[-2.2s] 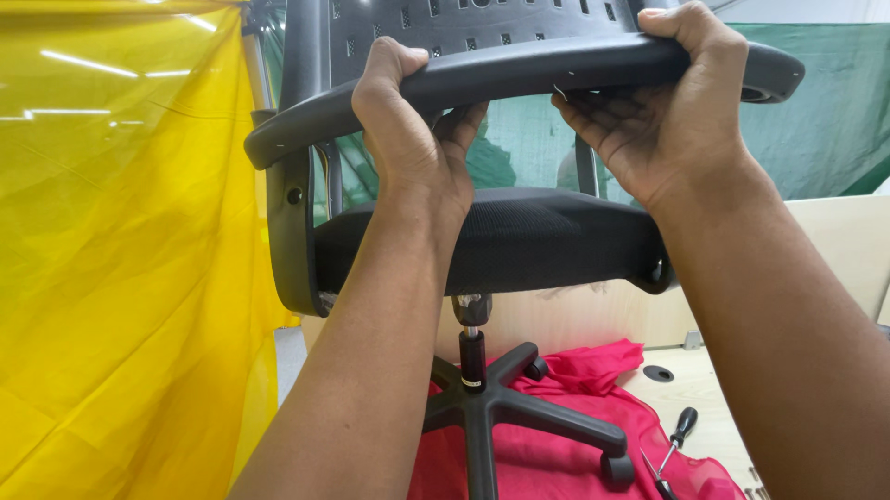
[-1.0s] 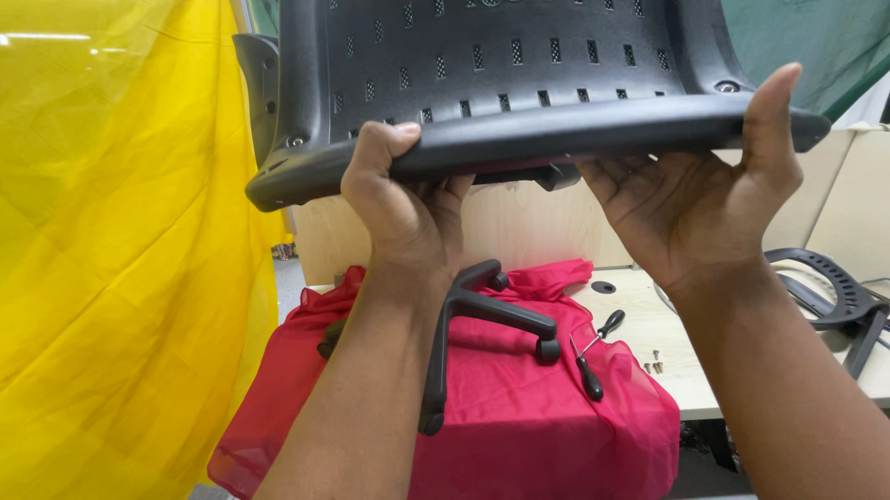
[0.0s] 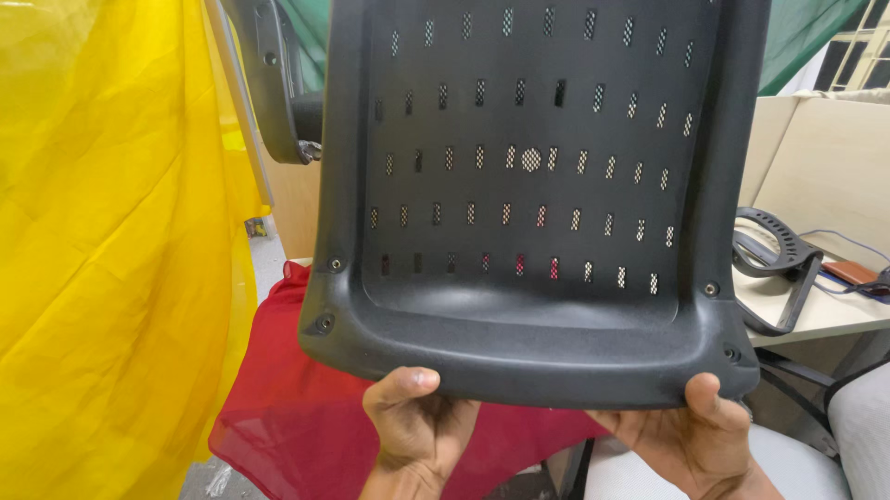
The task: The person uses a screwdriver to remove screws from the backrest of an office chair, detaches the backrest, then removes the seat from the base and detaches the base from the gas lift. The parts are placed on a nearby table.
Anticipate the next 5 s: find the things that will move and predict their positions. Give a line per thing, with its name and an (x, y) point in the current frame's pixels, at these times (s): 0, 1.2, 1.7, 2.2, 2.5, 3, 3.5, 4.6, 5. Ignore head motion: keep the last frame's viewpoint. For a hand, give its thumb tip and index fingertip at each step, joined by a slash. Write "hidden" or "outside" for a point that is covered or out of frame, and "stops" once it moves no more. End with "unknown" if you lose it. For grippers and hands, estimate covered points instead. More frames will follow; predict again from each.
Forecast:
black perforated chair backrest: (531, 160) (681, 435) (681, 424) (658, 428) (682, 457) (722, 495) outside outside (735, 494)
left hand: (429, 374)/(446, 309) (470, 482)/(499, 434) (554, 471)/(566, 446) (580, 429)/(580, 431) (606, 451)/(605, 456) outside/(643, 497) outside (633, 481)/(638, 496) (644, 451)/(647, 464)

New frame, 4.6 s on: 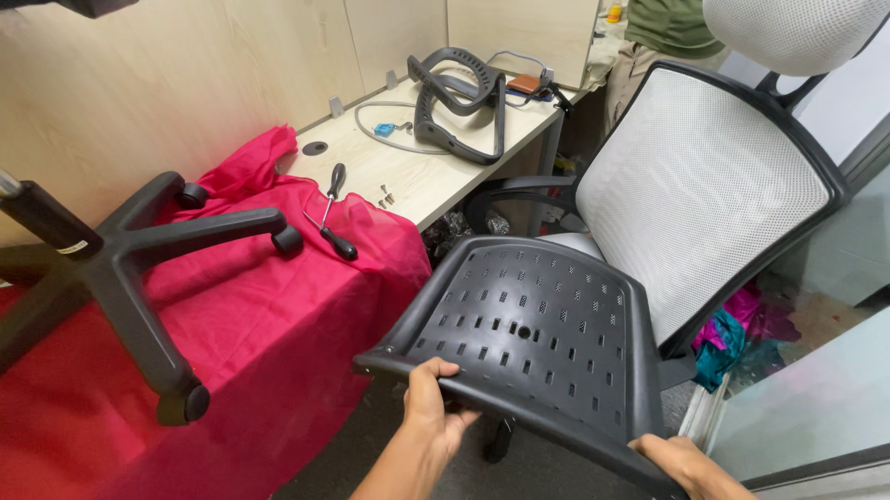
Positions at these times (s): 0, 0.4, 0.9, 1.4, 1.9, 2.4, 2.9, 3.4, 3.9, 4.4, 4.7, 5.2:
black perforated chair backrest: (524, 333) (518, 309) (505, 262) (440, 200) (366, 140) (360, 96) (393, 81) (409, 93) (407, 86) (380, 92) stops
left hand: (449, 363)/(459, 368) (447, 331)/(455, 338) (439, 307)/(447, 307) (389, 261)/(398, 255) (329, 193)/(339, 192) (327, 137)/(345, 143) (306, 151)/(318, 167) (296, 170)/(309, 181) (301, 170)/(314, 180) (278, 179)/(290, 187) (246, 186)/(251, 196) (128, 215)/(134, 223)
right hand: (639, 446)/(645, 463) (628, 436)/(621, 430) (605, 372)/(616, 378) (615, 261)/(595, 276) (475, 171)/(460, 195) (419, 124)/(419, 130) (423, 96)/(424, 102) (425, 107)/(423, 111) (417, 99)/(416, 119) (383, 128)/(387, 136) (344, 129)/(347, 136) (232, 116)/(234, 125)

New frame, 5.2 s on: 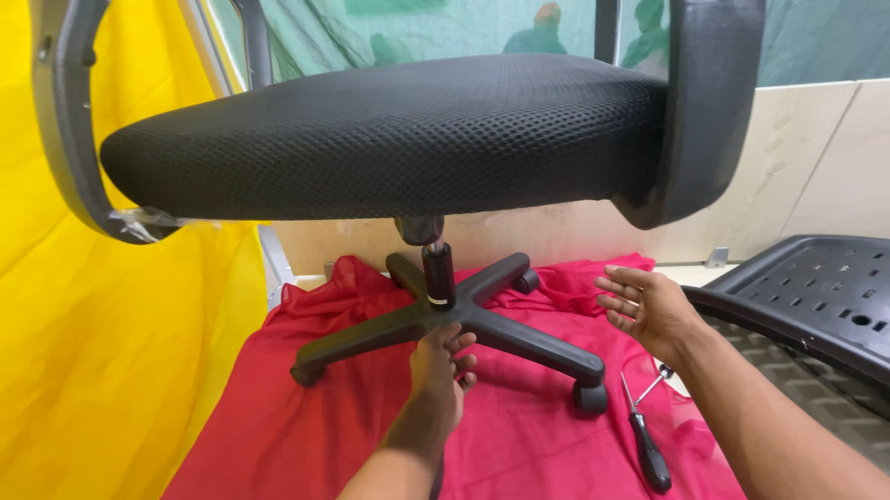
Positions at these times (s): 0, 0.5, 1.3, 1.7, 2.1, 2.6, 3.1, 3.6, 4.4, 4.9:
black chair seat with armrests: (403, 136) (403, 136) (403, 136) (403, 136) (406, 132) (388, 139) (388, 139) (357, 137) stops
left hand: (455, 324)/(455, 326) (383, 284)/(391, 283) (446, 240)/(437, 232) (458, 227)/(450, 224) (458, 226)/(451, 228) (458, 199)/(449, 187) (459, 216)/(451, 210) (432, 222)/(401, 204) (381, 200)/(410, 193) (401, 191)/(416, 195)
right hand: (612, 270)/(604, 272) (509, 233)/(505, 234) (459, 212)/(454, 207) (522, 219)/(528, 208) (542, 173)/(547, 160) (560, 186)/(565, 174) (559, 184)/(564, 171) (564, 163)/(572, 149) (576, 136)/(589, 121) (573, 160)/(584, 144)

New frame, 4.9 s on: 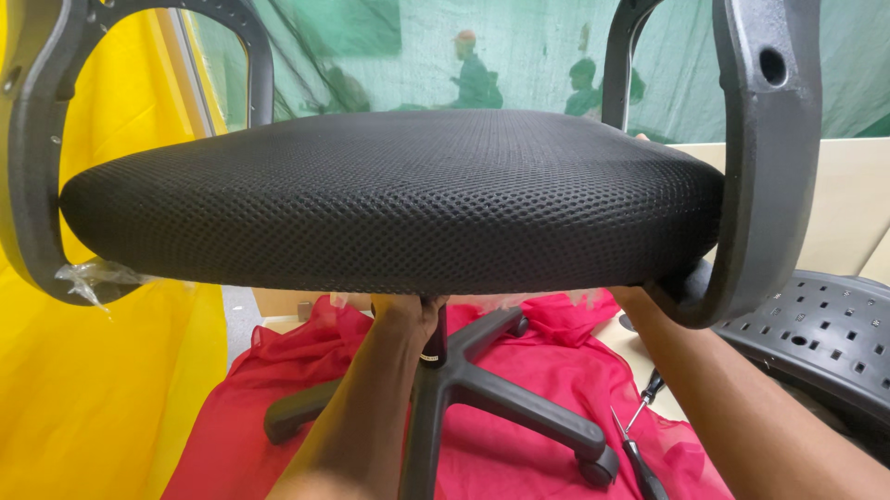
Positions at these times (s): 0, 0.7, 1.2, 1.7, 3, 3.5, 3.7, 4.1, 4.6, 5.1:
black chair seat with armrests: (410, 197) (417, 193) (420, 198) (422, 199) (408, 235) (376, 251) (353, 230) (332, 186) (339, 162) (332, 150)
five-leg wheeled chair base with gas lift: (431, 372) (425, 390) (424, 402) (423, 408) (427, 400) (421, 435) (409, 445) (384, 446) (371, 454) (379, 434)
left hand: (403, 244)/(418, 249) (389, 274)/(416, 272) (438, 490)/outside outside (444, 496)/outside outside outside outside outside outside
right hand: (575, 215)/(583, 201) (552, 294)/(557, 274) (530, 496)/(541, 424) outside/(546, 442) (549, 473)/(553, 426) (512, 497)/(524, 440) (490, 499)/(496, 436) (365, 327)/(382, 295) (344, 261)/(355, 258) (339, 245)/(348, 247)

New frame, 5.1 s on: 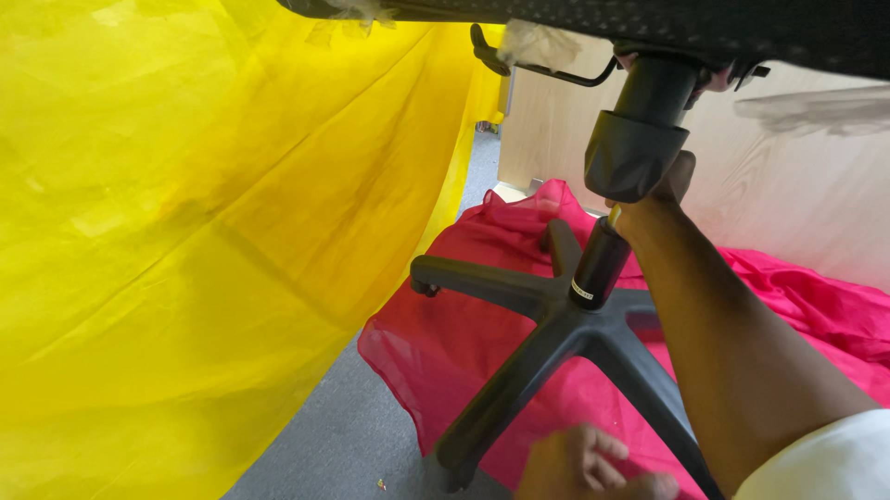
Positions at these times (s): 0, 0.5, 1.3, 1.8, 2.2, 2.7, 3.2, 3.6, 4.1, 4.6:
black chair seat with armrests: (667, 25) (687, 2) (756, 21) (729, 135) (721, 167) (706, 192) (690, 207) (694, 202) (699, 191) (669, 202)
five-leg wheeled chair base with gas lift: (578, 315) (561, 305) (499, 305) (373, 280) (347, 261) (345, 278) (331, 337) (332, 327) (347, 367) (331, 407)
left hand: (624, 464)/(599, 449) (519, 358)/(472, 339) (390, 290)/(393, 272) (263, 234)/(240, 209) (261, 192)/(242, 161) (288, 204)/(280, 182) (245, 267)/(221, 244) (232, 253)/(221, 232) (228, 291)/(211, 277) (220, 333)/(200, 316)
right hand: (615, 136)/(624, 140) (605, 135)/(613, 144) (598, 115)/(616, 130) (581, 144)/(593, 158) (573, 165)/(582, 179) (556, 198)/(569, 210) (531, 230)/(538, 232) (534, 230)/(539, 231) (526, 242)/(532, 241) (509, 255)/(513, 269)

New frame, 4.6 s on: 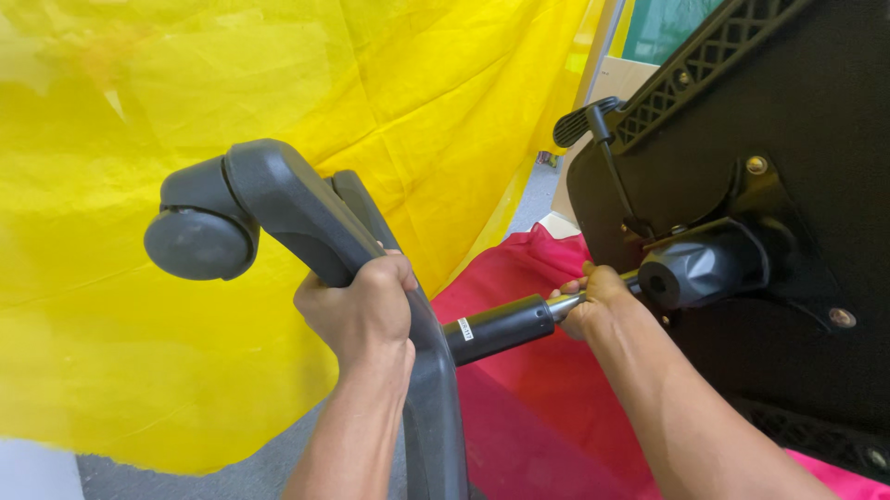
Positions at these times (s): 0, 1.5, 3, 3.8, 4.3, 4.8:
black chair seat with armrests: (751, 250) outside stops
five-leg wheeled chair base with gas lift: (428, 350) (418, 425) (395, 413) (430, 305) (481, 242) (577, 188)
left hand: (398, 266)/(387, 252) (368, 361)/(331, 348) (445, 355)/(443, 348) (507, 264)/(489, 280) (587, 237)/(586, 230) (688, 183)/(688, 189)
right hand: (586, 267)/(589, 280) (535, 305)/(537, 308) (521, 297)/(527, 302) (585, 260)/(579, 261) (649, 225)/(636, 232) (675, 173)/(650, 197)

